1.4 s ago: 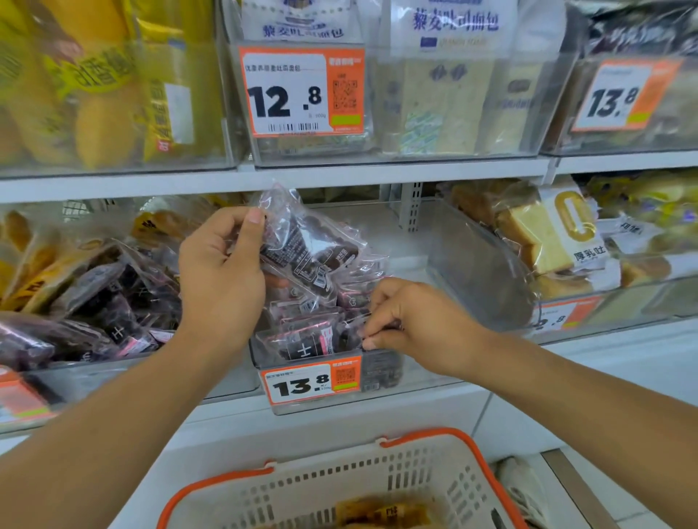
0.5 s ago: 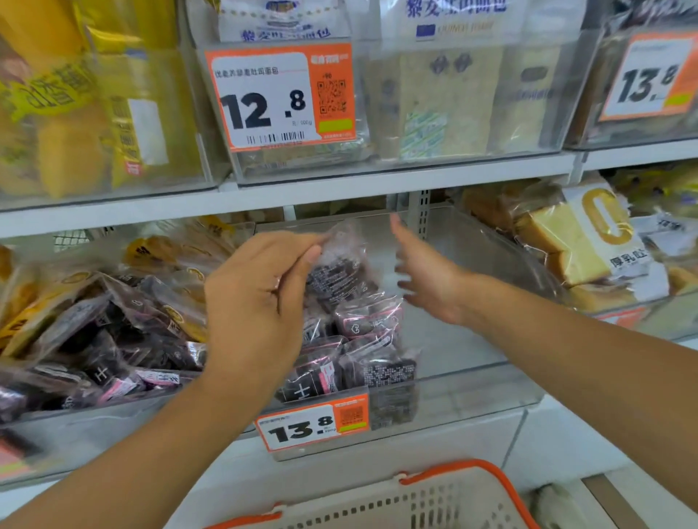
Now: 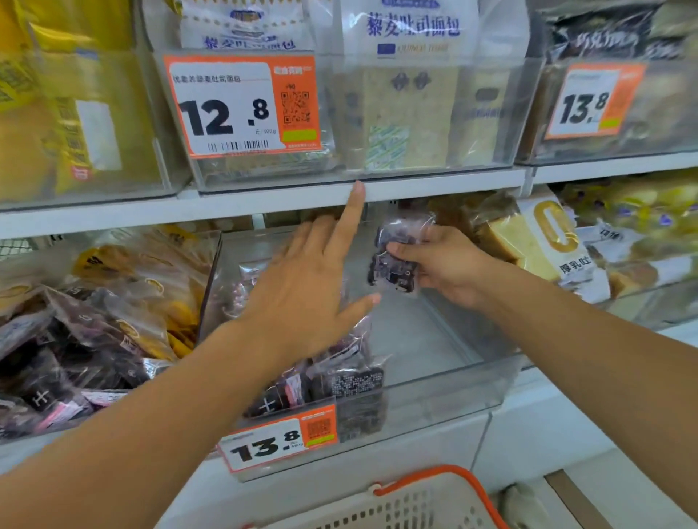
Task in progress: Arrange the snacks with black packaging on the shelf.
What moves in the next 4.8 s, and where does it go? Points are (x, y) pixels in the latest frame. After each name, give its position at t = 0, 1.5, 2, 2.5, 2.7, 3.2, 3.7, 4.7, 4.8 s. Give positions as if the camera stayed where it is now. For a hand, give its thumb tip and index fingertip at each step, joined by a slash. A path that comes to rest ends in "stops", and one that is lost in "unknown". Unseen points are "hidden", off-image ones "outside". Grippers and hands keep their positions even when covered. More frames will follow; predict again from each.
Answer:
black dried bayberry packet: (396, 260) (351, 274) (351, 274) (351, 274) (351, 274) (351, 274) (351, 274) hidden hidden
black dried bayberry packets: hidden hidden outside outside outside (251, 342) (409, 268) (370, 285) (372, 279)
left hand: (381, 292)/(359, 190) (257, 327)/(257, 348) outside outside outside (197, 304)/(209, 342) (370, 282)/(344, 251) (376, 282)/(362, 248) (373, 286)/(362, 250)
right hand: (384, 250)/(385, 245) (386, 282)/(383, 289) (61, 369)/(122, 324) (91, 310)/(91, 315) (53, 316)/(51, 322) (285, 271)/(275, 298) (394, 281)/(393, 265) (381, 290)/(383, 282) (377, 292)/(379, 281)

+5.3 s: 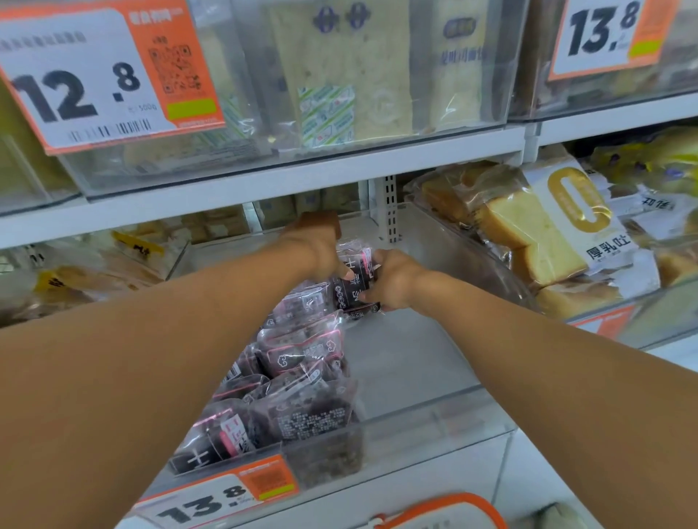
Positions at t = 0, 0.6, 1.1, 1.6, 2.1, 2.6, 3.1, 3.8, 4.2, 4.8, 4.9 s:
black dried bayberry packets: (354, 281) (357, 287) (319, 276) (319, 276) hidden hidden hidden hidden hidden hidden hidden
black dried bayberry packets: hidden hidden hidden outside outside (271, 315) (393, 304) (367, 301) (359, 315) (337, 311) hidden
left hand: (354, 272)/(334, 240) (342, 267)/(331, 227) outside outside outside (205, 214)/(199, 239) (366, 346)/(332, 272) (350, 313)/(333, 237) (349, 306)/(335, 247) (214, 379)/(230, 357) (97, 442)/(118, 409)
right hand: (357, 299)/(364, 275) (362, 304)/(388, 280) outside/(1, 467) outside outside (218, 360)/(246, 276) (382, 333)/(399, 302) (368, 328)/(382, 266) (376, 333)/(372, 324) (359, 309)/(340, 292) (275, 372)/(252, 363)

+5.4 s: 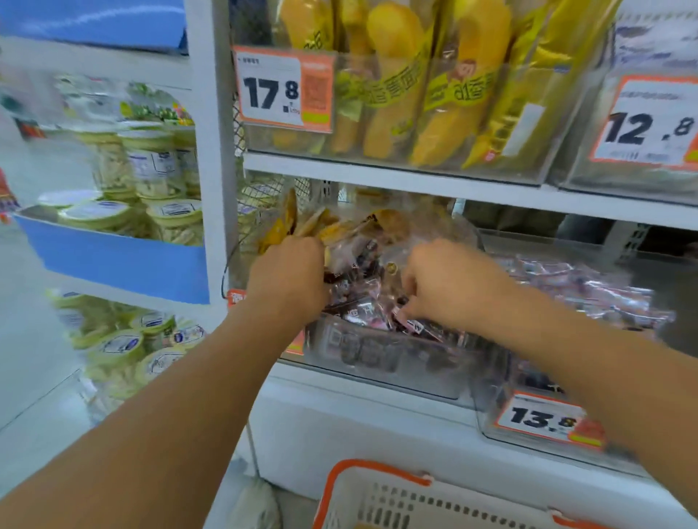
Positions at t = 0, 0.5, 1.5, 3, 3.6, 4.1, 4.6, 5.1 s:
black dried bayberry packets: (414, 320) (413, 312) outside (695, 366) (697, 378) (694, 376) (693, 375) outside
left hand: (324, 284)/(314, 266) (308, 282)/(306, 287) outside (659, 350)/(620, 284) (668, 344)/(634, 288) (642, 340)/(619, 297) (669, 324)/(638, 289) (438, 267)/(433, 244)
right hand: (400, 310)/(430, 298) (415, 278)/(418, 295) outside (637, 382)/(630, 369) (651, 335)/(653, 362) (652, 330)/(657, 355) (676, 332)/(676, 342) (551, 376)/(522, 355)

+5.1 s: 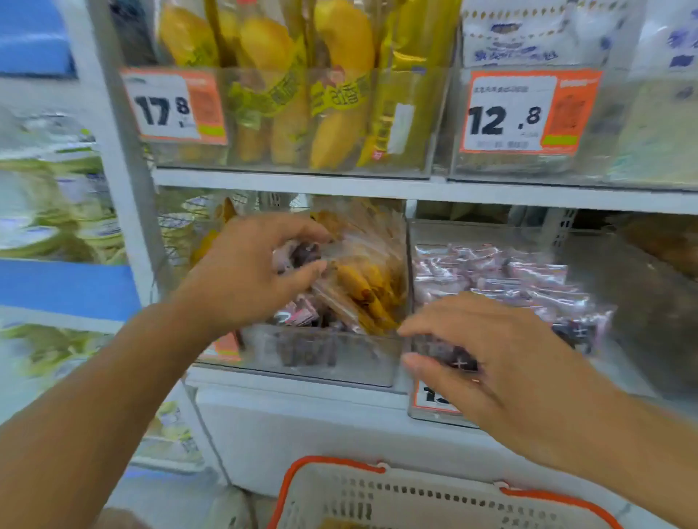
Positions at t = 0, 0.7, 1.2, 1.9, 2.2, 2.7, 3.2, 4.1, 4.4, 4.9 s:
black dried bayberry packets: hidden (249, 297) (269, 305) (442, 330) (615, 385) (685, 294) (611, 357) (651, 362) stops
left hand: (327, 265)/(329, 244) (274, 320)/(267, 261) (256, 298)/(245, 293) (425, 281)/(451, 298) (660, 422)/(621, 349) (641, 339)/(619, 276) (587, 363)/(577, 326) (347, 262)/(339, 263) (247, 308)/(251, 316) (270, 320)/(274, 269)
right hand: (407, 357)/(397, 340) (263, 291)/(285, 289) (323, 339)/(324, 320) (475, 248)/(481, 256) (562, 281)/(568, 283) (652, 328)/(638, 271) (598, 385)/(608, 356) (480, 377)/(470, 363) (273, 292)/(272, 303) (320, 330)/(334, 302)

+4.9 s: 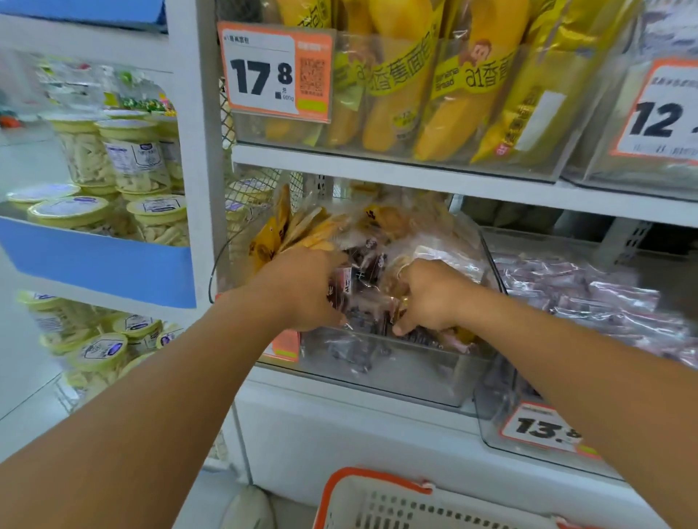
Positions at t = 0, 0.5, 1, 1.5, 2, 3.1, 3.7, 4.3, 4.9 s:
black dried bayberry packet: (347, 292) (349, 295) (496, 268) outside outside outside outside outside outside
black dried bayberry packet: (406, 316) (411, 322) (554, 305) outside outside outside stops
left hand: (341, 320)/(344, 265) (349, 313)/(338, 255) (491, 270)/(460, 230) outside outside outside outside outside outside/(697, 322)
right hand: (391, 336)/(405, 307) (383, 303)/(391, 293) (506, 230)/(503, 229) outside outside outside outside outside (685, 296)/outside

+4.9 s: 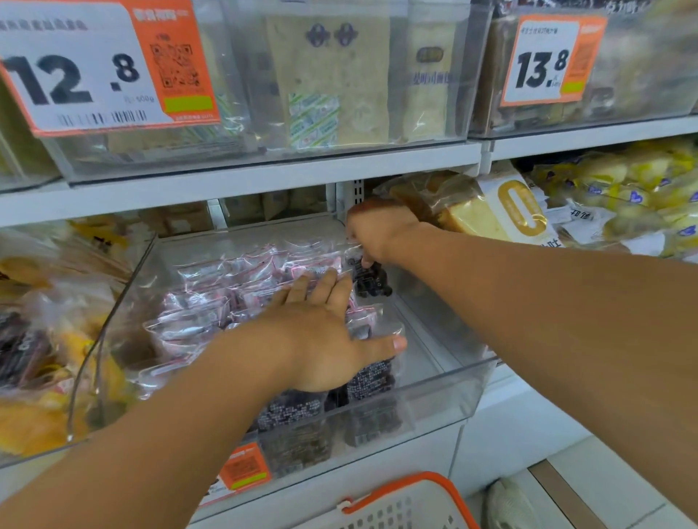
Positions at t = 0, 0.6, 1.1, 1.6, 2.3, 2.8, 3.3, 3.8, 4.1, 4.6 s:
black dried bayberry packets: hidden hidden hidden outside outside outside outside outside outside (149, 303)
left hand: (401, 339)/(350, 273) (406, 335)/(353, 271) (390, 321)/(353, 266) outside outside outside outside outside outside (125, 374)/(95, 422)
right hand: (366, 244)/(367, 241) (370, 235)/(353, 212) (397, 273)/(381, 276) outside outside outside outside outside outside (99, 363)/(88, 295)

